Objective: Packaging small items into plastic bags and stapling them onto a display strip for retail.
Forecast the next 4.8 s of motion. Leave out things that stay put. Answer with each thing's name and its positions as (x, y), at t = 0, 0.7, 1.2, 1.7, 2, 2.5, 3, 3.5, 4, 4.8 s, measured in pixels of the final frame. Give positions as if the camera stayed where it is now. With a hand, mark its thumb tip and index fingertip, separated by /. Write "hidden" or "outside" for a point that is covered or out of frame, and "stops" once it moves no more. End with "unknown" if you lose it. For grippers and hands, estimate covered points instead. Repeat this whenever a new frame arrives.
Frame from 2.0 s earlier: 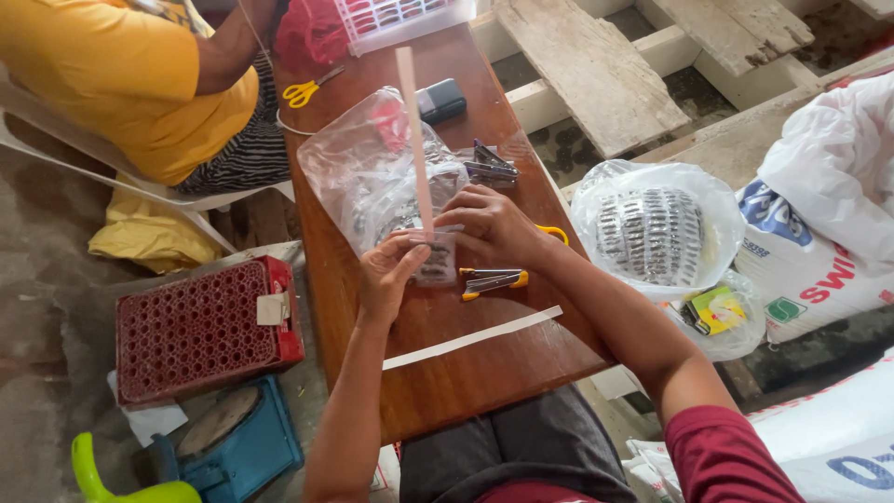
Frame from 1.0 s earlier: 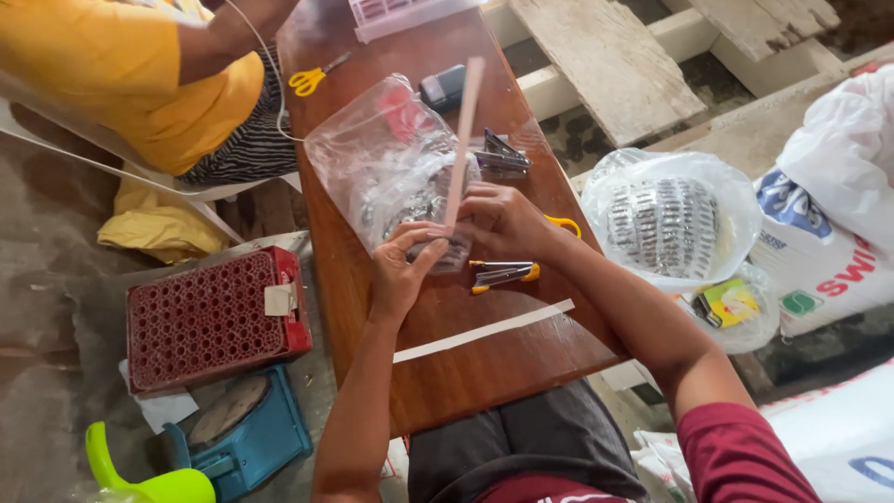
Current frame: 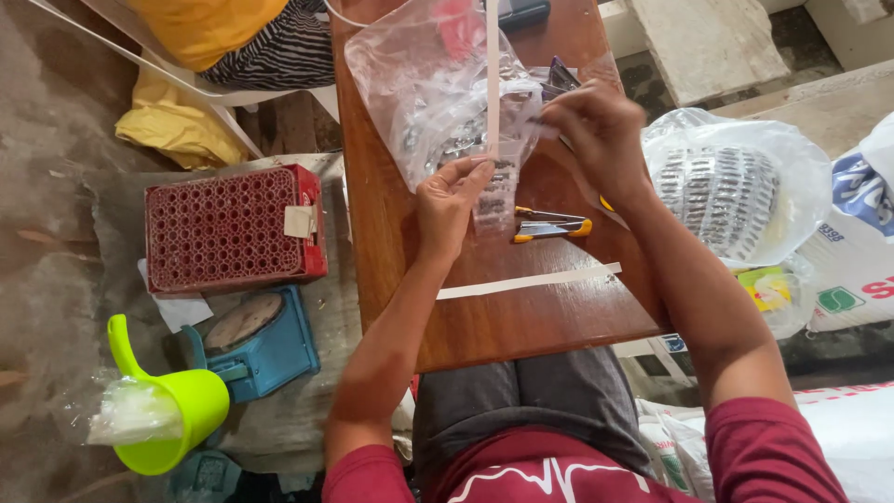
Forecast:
cardboard display strip with stapled packets: (493, 133) (515, 137) (529, 140) (518, 145) (513, 147) (512, 147) (488, 148) (464, 130) (491, 140) (523, 149)
yellow and metal stapler: (553, 225) (553, 225) (553, 225) (553, 225) (553, 225) (553, 225) (553, 225) (534, 203) (554, 115) (539, 167)
small clear packet of dark items: (528, 123) (523, 156) (525, 159) (515, 166) (512, 170) (513, 170) (497, 158) (472, 147) (502, 162) hidden
left hand: (490, 167)/(490, 161) (507, 176)/(509, 169) (520, 183)/(517, 173) (517, 171)/(518, 163) (509, 172)/(511, 168) (513, 172)/(510, 164) (487, 160)/(485, 154) (462, 149)/(459, 145) (495, 165)/(493, 158) (513, 179)/(514, 168)
right hand: (546, 108)/(548, 116) (526, 144)/(526, 138) (527, 149)/(532, 150) (518, 157)/(522, 157) (514, 160)/(516, 158) (513, 158)/(516, 151) (541, 162)/(544, 172) (541, 215)/(543, 190) (540, 134)/(537, 104) (517, 199)/(523, 161)

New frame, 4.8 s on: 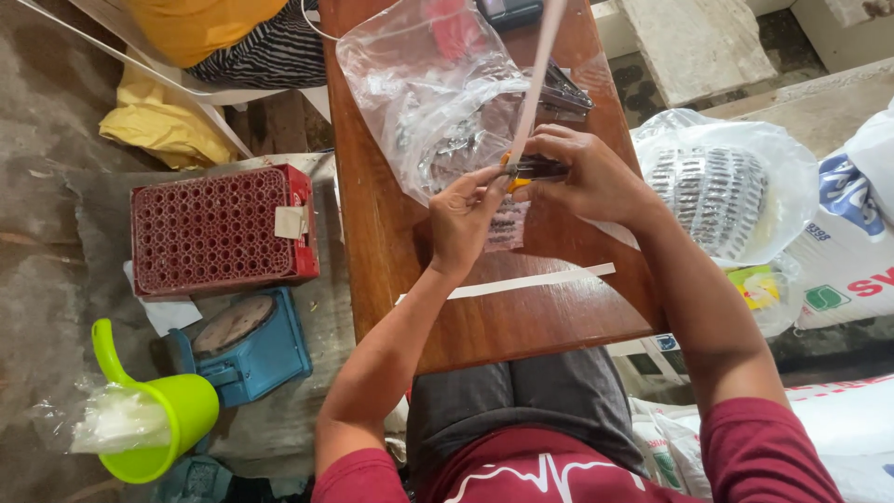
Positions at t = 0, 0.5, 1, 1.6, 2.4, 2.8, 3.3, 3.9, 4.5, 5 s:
cardboard display strip with stapled packets: (517, 151) (521, 151) (508, 148) (359, 125) (359, 127) (414, 136) (476, 141) (524, 151) (516, 145) (522, 142)
yellow and metal stapler: (534, 169) (532, 169) (535, 165) (536, 220) stops
small clear packet of dark items: hidden hidden hidden hidden hidden hidden (524, 151) (527, 167) (521, 166) (548, 163)
left hand: (508, 182)/(508, 170) (504, 184)/(504, 174) (501, 180)/(501, 171) (359, 142)/(358, 133) (359, 142)/(359, 134) (419, 149)/(424, 149) (477, 170)/(485, 166) (513, 187)/(515, 179) (511, 179)/(513, 171) (524, 176)/(521, 168)
right hand: (512, 202)/(517, 164) (502, 200)/(522, 172) (510, 192)/(516, 152) (500, 163)/(504, 154) (453, 194)/(459, 186) (499, 157)/(484, 164) (532, 144)/(530, 135) (528, 163)/(530, 152) (526, 156)/(530, 162) (546, 135)/(550, 139)

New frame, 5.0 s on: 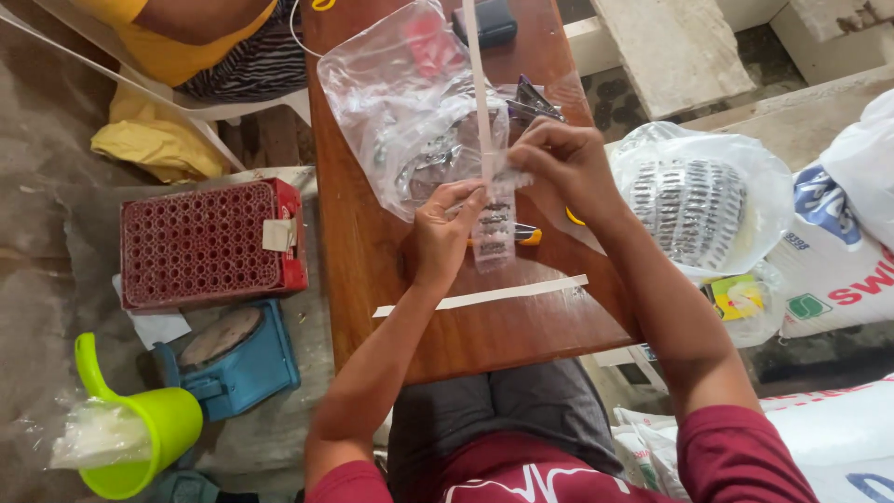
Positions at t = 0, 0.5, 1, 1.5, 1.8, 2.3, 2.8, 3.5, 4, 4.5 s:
cardboard display strip with stapled packets: (486, 161) (484, 163) (480, 166) (473, 171) (471, 170) (467, 170) (474, 175) (466, 172) (434, 164) (469, 179)
small clear packet of dark items: (508, 182) (488, 180) (481, 179) (472, 181) (471, 182) (473, 183) (476, 185) (473, 184) (443, 168) (472, 183)
left hand: (488, 193)/(486, 186) (485, 198)/(482, 193) (463, 195)/(477, 188) (471, 188)/(467, 173) (469, 185)/(467, 175) (469, 187)/(467, 182) (473, 186)/(471, 179) (468, 185)/(467, 179) (432, 169)/(432, 165) (467, 184)/(465, 175)
right hand: (506, 155)/(510, 158) (482, 166)/(487, 165) (479, 162)/(483, 168) (473, 167)/(478, 169) (470, 169)/(474, 171) (474, 159)/(472, 160) (467, 173)/(474, 171) (481, 154)/(474, 160) (480, 166)/(476, 165) (471, 174)/(480, 177)

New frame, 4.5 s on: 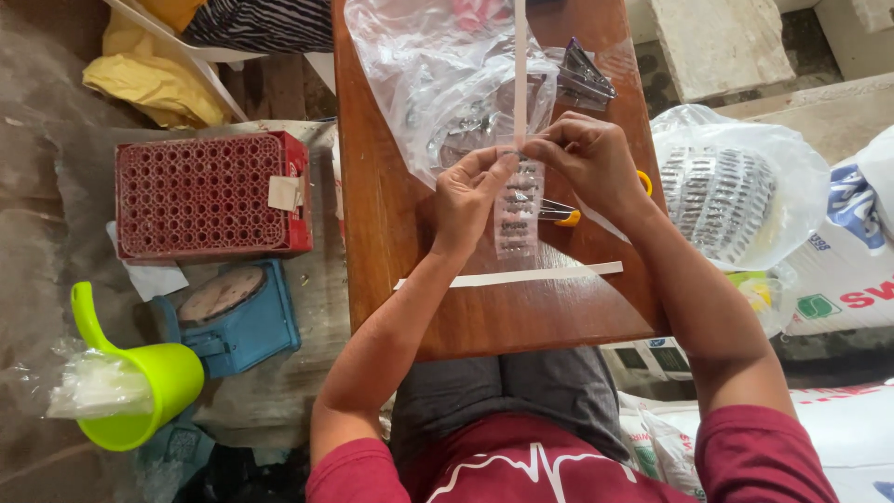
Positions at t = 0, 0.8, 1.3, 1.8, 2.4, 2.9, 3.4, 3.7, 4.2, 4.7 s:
right hand: (524, 146)/(532, 150) (521, 147)/(530, 152) (555, 125)/(554, 148) (543, 139)/(536, 153) (550, 147)/(539, 155) (549, 144)/(536, 152) (549, 146)/(541, 154) (547, 145)/(545, 154) (546, 146)/(541, 152) (528, 150)/(527, 149)

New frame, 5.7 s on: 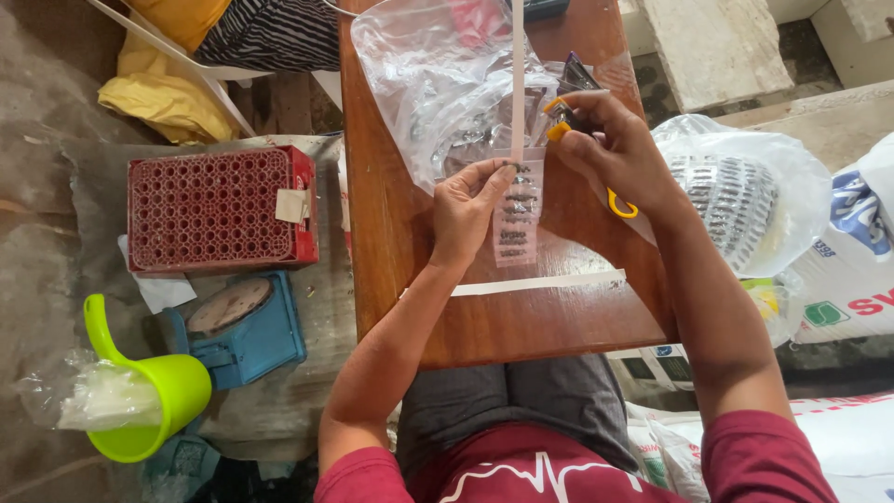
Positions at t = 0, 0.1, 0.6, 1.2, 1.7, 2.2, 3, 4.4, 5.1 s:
cardboard display strip with stapled packets: (517, 156) (519, 157) (530, 158) (539, 158) (536, 159) (415, 115) (386, 116) (470, 145) (464, 147)
yellow and metal stapler: (573, 122) (568, 134) (559, 166) (554, 168) (553, 165) (530, 203) (545, 220) stops
left hand: (511, 171)/(513, 164) (515, 170)/(515, 162) (522, 173)/(522, 164) (522, 179)/(523, 168) (520, 182)/(521, 171) (418, 131)/(415, 122) (384, 135)/(383, 123) (470, 161)/(473, 152) (465, 159)/(467, 148)
right hand: (563, 135)/(557, 106) (549, 159)/(548, 115) (530, 195)/(537, 144) (523, 194)/(533, 160) (521, 187)/(533, 163) (518, 228)/(533, 193) (488, 134)/(505, 109) (530, 142)/(510, 137) (511, 156)/(517, 144)

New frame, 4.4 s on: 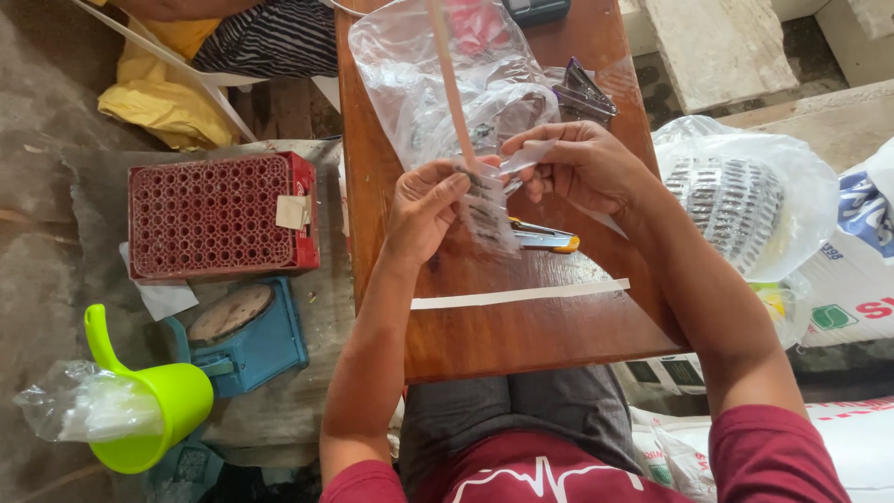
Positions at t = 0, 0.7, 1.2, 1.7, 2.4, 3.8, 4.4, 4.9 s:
cardboard display strip with stapled packets: (469, 158) (464, 159) (490, 162) (516, 171) (517, 174) (508, 172) (499, 170) (495, 169)
small clear packet of dark items: (521, 159) (506, 168) (543, 154) (520, 163) (517, 173) (514, 178) (505, 175) (500, 173)
left hand: (470, 174)/(473, 166) (464, 172)/(467, 161) (480, 174)/(483, 169) (510, 182)/(508, 175) (488, 176)/(505, 165) (504, 181)/(502, 171) (495, 176)/(493, 168) (491, 175)/(489, 167)
right hand: (531, 154)/(511, 149) (511, 169)/(518, 157) (545, 158)/(543, 153) (510, 155)/(516, 136) (517, 160)/(522, 162) (520, 165)/(524, 166) (546, 188)/(543, 184) (541, 253)/(539, 214)

